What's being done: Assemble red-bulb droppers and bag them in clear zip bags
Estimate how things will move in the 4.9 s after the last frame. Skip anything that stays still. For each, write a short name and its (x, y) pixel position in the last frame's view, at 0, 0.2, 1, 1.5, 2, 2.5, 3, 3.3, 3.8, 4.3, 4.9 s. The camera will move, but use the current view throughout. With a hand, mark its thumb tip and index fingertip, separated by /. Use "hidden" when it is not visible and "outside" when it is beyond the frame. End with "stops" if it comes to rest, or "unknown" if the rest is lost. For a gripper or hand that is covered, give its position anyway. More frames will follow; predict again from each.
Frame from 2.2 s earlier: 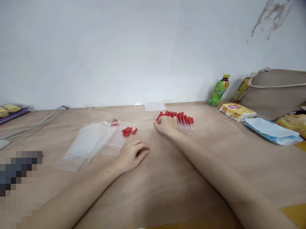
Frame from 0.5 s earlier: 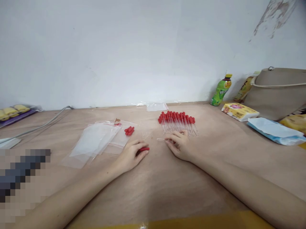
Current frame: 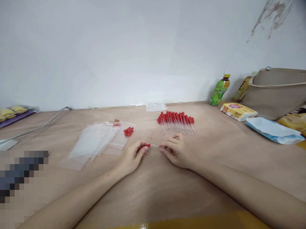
red rubber bulb: (147, 146) (146, 148) (147, 153) (148, 146) (166, 114) hidden hidden hidden hidden hidden hidden
red rubber bulb: hidden hidden hidden hidden hidden hidden hidden hidden hidden (140, 128) (146, 146)
clear dropper tube: hidden hidden hidden hidden hidden hidden hidden hidden (165, 131) (167, 134) (156, 146)
clear zip bag: (121, 134) (121, 134) (121, 134) (121, 134) (121, 134) (121, 134) (126, 126) (129, 128) (128, 131) stops
left hand: (147, 148)/(149, 147) (148, 150)/(149, 149) (151, 155)/(152, 154) (147, 150)/(149, 143) (147, 151)/(148, 150) (144, 146)/(145, 146) (137, 134)/(137, 128) (145, 133)/(144, 128) (141, 129)/(142, 129) (139, 128)/(141, 125) (147, 149)/(149, 146)
right hand: (163, 149)/(159, 148) (162, 150)/(158, 150) (160, 150)/(158, 152) (161, 148)/(160, 151) (168, 118)/(170, 122) (149, 128)/(153, 130) (151, 129)/(153, 127) (154, 128)/(156, 128) (166, 130)/(168, 134) (172, 136)/(172, 138) (163, 150)/(157, 147)

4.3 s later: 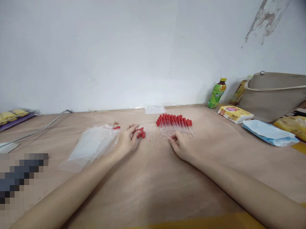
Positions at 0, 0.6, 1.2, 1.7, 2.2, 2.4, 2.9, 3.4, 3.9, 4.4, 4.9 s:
red rubber bulb: (139, 130) (144, 148) (145, 154) (146, 156) (149, 154) (150, 153) (153, 122) stops
clear dropper tube: (166, 137) (155, 148) (154, 153) (154, 155) (155, 152) (159, 156) (155, 128) (156, 129) (156, 130) stops
red rubber bulb: hidden hidden hidden hidden hidden hidden hidden hidden hidden (143, 134) (146, 150)
left hand: (138, 131)/(140, 127) (146, 151)/(147, 148) (147, 154)/(150, 155) (150, 158)/(151, 157) (147, 156)/(155, 152) (146, 154)/(149, 143) (146, 155)/(149, 154) (146, 156)/(149, 154) (145, 152)/(147, 150) (145, 136)/(144, 136) (144, 150)/(148, 147)
right hand: (170, 138)/(171, 140) (162, 152)/(155, 149) (161, 154)/(155, 153) (160, 154)/(159, 157) (158, 153)/(159, 159) (162, 155)/(162, 160) (156, 126)/(158, 128) (154, 128)/(156, 128) (156, 127)/(158, 128) (170, 141)/(168, 137) (169, 141)/(165, 137)

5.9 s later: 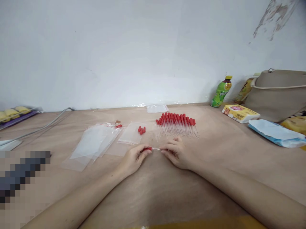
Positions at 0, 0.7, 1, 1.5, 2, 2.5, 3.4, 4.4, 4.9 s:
red rubber bulb: (148, 149) (149, 155) (150, 156) (155, 135) (159, 119) hidden hidden hidden hidden
clear dropper tube: (157, 149) (158, 154) (157, 155) (157, 152) (162, 126) hidden hidden hidden hidden
red rubber bulb: hidden hidden hidden hidden hidden hidden hidden (144, 143) (146, 149)
clear dropper tube: hidden hidden hidden hidden hidden hidden hidden (173, 130) (162, 145)
left hand: (150, 151)/(152, 150) (153, 157)/(154, 156) (154, 158)/(154, 157) (150, 153)/(157, 147) (149, 150)/(150, 149) (148, 150)/(151, 148) (148, 150)/(149, 147) (141, 144)/(140, 145) (149, 150)/(149, 150)
right hand: (164, 151)/(160, 152) (164, 152)/(163, 155) (161, 153)/(164, 159) (161, 152)/(163, 160) (163, 123)/(165, 129) (159, 125)/(163, 127) (157, 129)/(159, 129) (176, 132)/(173, 131) (168, 149)/(167, 149)

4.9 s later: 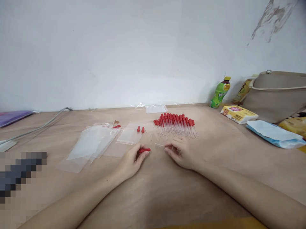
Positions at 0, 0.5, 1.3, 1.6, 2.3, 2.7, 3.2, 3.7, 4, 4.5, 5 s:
red rubber bulb: (145, 150) (146, 150) (149, 155) (147, 156) (150, 158) (155, 144) (159, 120) hidden hidden hidden hidden
clear dropper tube: (161, 146) (157, 151) (157, 154) (157, 154) (156, 157) (163, 150) hidden hidden hidden hidden hidden
red rubber bulb: (117, 127) (117, 127) (117, 127) (117, 127) (117, 127) (117, 127) (117, 127) (117, 127) (118, 123) (119, 119) (149, 151)
clear dropper tube: hidden hidden hidden hidden hidden hidden hidden hidden hidden (160, 134) (163, 144)
left hand: (147, 151)/(147, 151) (148, 153)/(149, 151) (150, 155)/(152, 159) (151, 157)/(152, 159) (152, 160)/(154, 158) (147, 154)/(150, 145) (146, 153)/(149, 151) (145, 150)/(147, 147) (121, 123)/(122, 124) (121, 122)/(121, 121) (153, 153)/(151, 152)
right hand: (167, 150)/(166, 150) (164, 154)/(162, 154) (166, 151)/(160, 152) (165, 152)/(161, 154) (159, 155)/(163, 162) (165, 151)/(169, 157) (160, 124)/(163, 126) (155, 131)/(157, 132) (155, 128)/(157, 129) (165, 139)/(163, 136) (168, 148)/(167, 147)

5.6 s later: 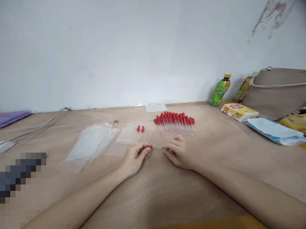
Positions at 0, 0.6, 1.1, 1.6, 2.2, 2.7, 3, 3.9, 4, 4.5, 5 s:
red rubber bulb: (149, 147) (150, 152) (148, 154) (149, 156) (155, 136) (152, 121) stops
clear dropper tube: (159, 148) (157, 151) (158, 152) (158, 155) (163, 144) (155, 126) hidden hidden hidden (155, 129) (155, 129)
red rubber bulb: (138, 128) (138, 128) (138, 128) (138, 128) (138, 128) (138, 128) (138, 128) (138, 128) (138, 128) (142, 135) (147, 143)
clear dropper tube: hidden hidden hidden hidden hidden hidden hidden hidden (151, 136) (158, 144) (160, 140)
left hand: (150, 148)/(152, 149) (152, 153)/(154, 154) (153, 155)/(154, 157) (154, 157)/(154, 157) (147, 149)/(147, 144) (146, 150)/(143, 154) (146, 150)/(144, 154) (146, 150)/(144, 152) (144, 146)/(142, 147) (146, 129)/(140, 130) (146, 144)/(148, 139)
right hand: (165, 151)/(162, 151) (165, 151)/(160, 152) (167, 150)/(162, 152) (161, 153)/(163, 158) (163, 147)/(166, 151) (154, 126)/(156, 127) (154, 127)/(157, 127) (151, 136)/(151, 136) (155, 140)/(157, 140) (162, 146)/(165, 146) (165, 141)/(165, 140)

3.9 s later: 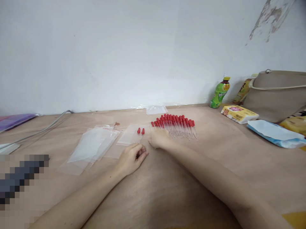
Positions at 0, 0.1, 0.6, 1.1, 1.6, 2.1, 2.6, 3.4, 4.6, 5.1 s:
red rubber bulb: (139, 131) (139, 131) (143, 138) (147, 145) (148, 147) (149, 150) (149, 154) (148, 153) (159, 121) hidden
clear dropper tube: hidden (151, 138) (158, 147) (160, 143) (158, 146) (156, 149) (157, 153) (157, 151) (164, 128) hidden
left hand: (146, 152)/(144, 154) (144, 148)/(143, 149) (146, 131)/(141, 132) (147, 146)/(148, 141) (149, 149)/(151, 146) (150, 151)/(153, 150) (153, 155)/(153, 156) (152, 156)/(153, 152) (150, 152)/(152, 152) (150, 153)/(153, 152)
right hand: (151, 138)/(152, 138) (155, 142)/(157, 143) (162, 149)/(165, 149) (165, 143)/(165, 142) (164, 146)/(160, 145) (162, 151)/(159, 152) (162, 152)/(159, 154) (163, 152)/(162, 152) (164, 126)/(168, 132) (155, 126)/(159, 129)

